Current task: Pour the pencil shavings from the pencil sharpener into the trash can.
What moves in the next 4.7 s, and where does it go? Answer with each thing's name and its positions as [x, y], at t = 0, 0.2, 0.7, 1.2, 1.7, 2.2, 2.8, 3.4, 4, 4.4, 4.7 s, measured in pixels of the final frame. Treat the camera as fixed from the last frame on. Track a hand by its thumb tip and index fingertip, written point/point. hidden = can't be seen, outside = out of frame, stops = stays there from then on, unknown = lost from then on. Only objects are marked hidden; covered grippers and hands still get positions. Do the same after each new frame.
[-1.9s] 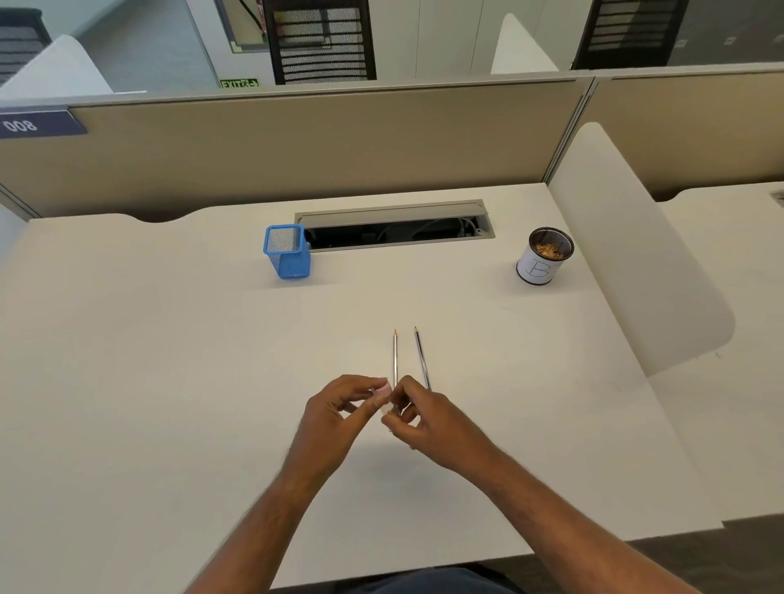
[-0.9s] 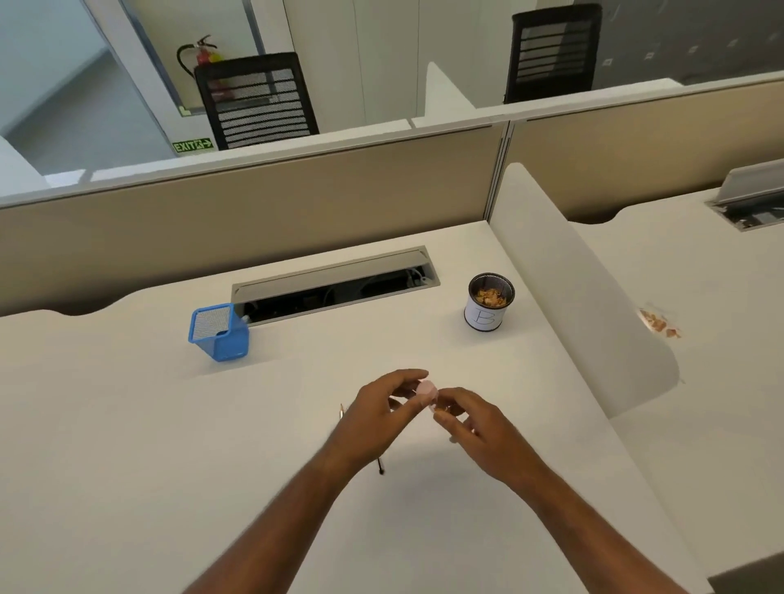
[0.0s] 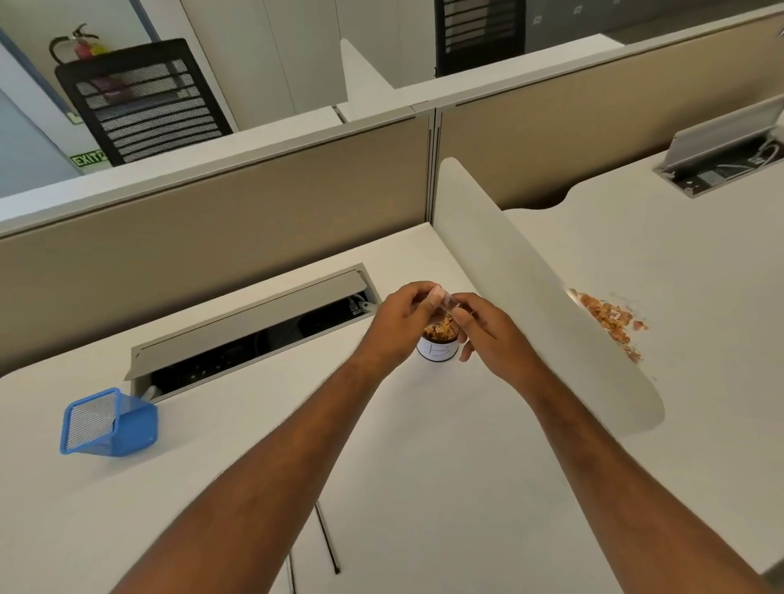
pink and clear pencil sharpener: [445, 300] [447, 303] [450, 303] [450, 304] [453, 309] [457, 310] [457, 309] [458, 307] [450, 350] [421, 443] [389, 535]
left hand: [438, 291]/[446, 296] [438, 296]/[448, 303] [439, 297]/[447, 298] [432, 290]/[433, 292] [427, 295]/[427, 298] [426, 299]/[426, 300] [430, 300]/[430, 307] [432, 304]/[431, 296] [419, 340]/[421, 332] [393, 423]/[403, 427] [366, 510]/[379, 513]
right hand: [458, 310]/[445, 305] [463, 312]/[447, 307] [471, 312]/[454, 307] [466, 313]/[463, 307] [465, 318]/[466, 307] [461, 316]/[462, 306] [463, 315]/[465, 305] [465, 315]/[468, 302] [454, 362]/[456, 346] [431, 447]/[429, 430] [402, 535]/[401, 519]

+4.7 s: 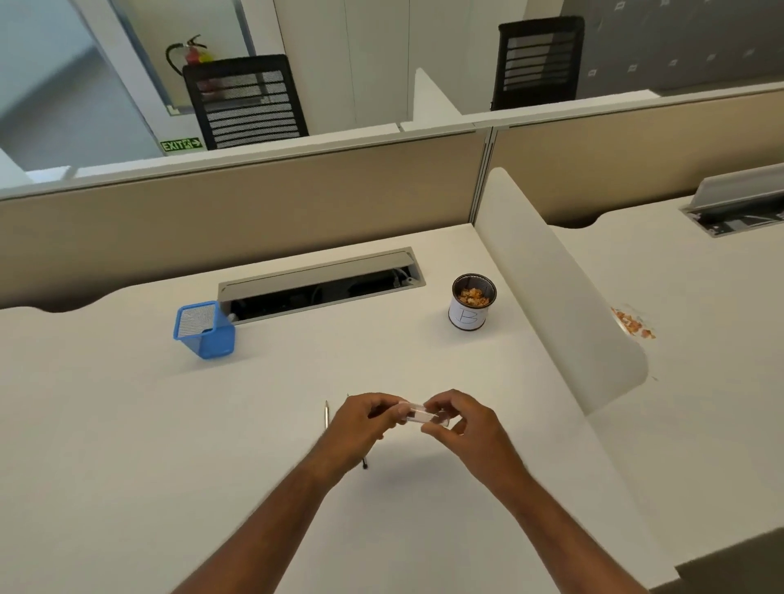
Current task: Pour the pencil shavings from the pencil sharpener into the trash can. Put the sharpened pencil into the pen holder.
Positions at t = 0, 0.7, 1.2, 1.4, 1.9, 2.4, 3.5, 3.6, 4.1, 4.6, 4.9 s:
pink and clear pencil sharpener: [420, 415] [370, 515] [396, 441] [406, 422] [388, 420] stops
silver pencil: [327, 423] [327, 423] [327, 423] [327, 423] [327, 423] [327, 423] [327, 423] [327, 423] [327, 423] [311, 435] [262, 403]
left hand: [403, 402]/[411, 408] [351, 497]/[359, 505] [303, 534]/[307, 520] [281, 529]/[286, 514] [249, 506]/[249, 489] [248, 517]/[246, 486] [287, 494]/[278, 464] [299, 478]/[290, 458] [330, 439]/[309, 440] [308, 449]/[300, 458] [262, 417]/[258, 423]
right hand: [427, 428]/[429, 412] [359, 531]/[376, 513] [396, 456]/[406, 466] [404, 432]/[414, 440] [417, 423]/[422, 425] [397, 442]/[409, 410] [395, 446]/[414, 420] [396, 448]/[413, 419] [391, 461]/[413, 417] stops

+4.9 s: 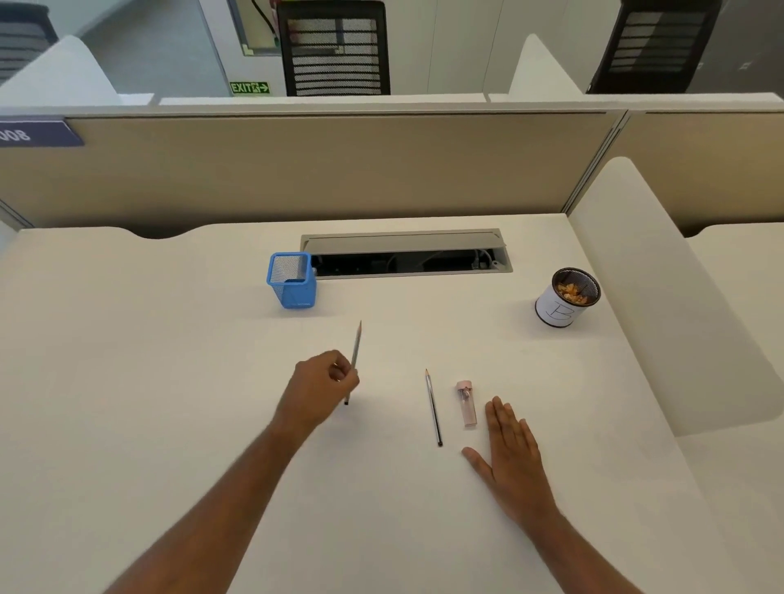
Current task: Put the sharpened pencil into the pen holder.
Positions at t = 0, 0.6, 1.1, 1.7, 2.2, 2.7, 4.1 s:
silver pencil: [354, 363] [273, 243] [291, 263] [296, 277] stops
dark striped pencil: [434, 408] [434, 408] [434, 408] [434, 408] [434, 408] [420, 407] [296, 263]
left hand: [352, 376]/[349, 381] [274, 244]/[272, 249] [293, 262]/[284, 267] [298, 282]/[286, 276] [332, 415]/[311, 384] [335, 422]/[312, 387] [334, 421]/[312, 386]
right hand: [469, 444]/[491, 409] [467, 441]/[490, 412] [467, 441]/[490, 412] [467, 442]/[490, 412] [462, 408]/[473, 405] [435, 421]/[437, 418] [296, 266]/[302, 264]

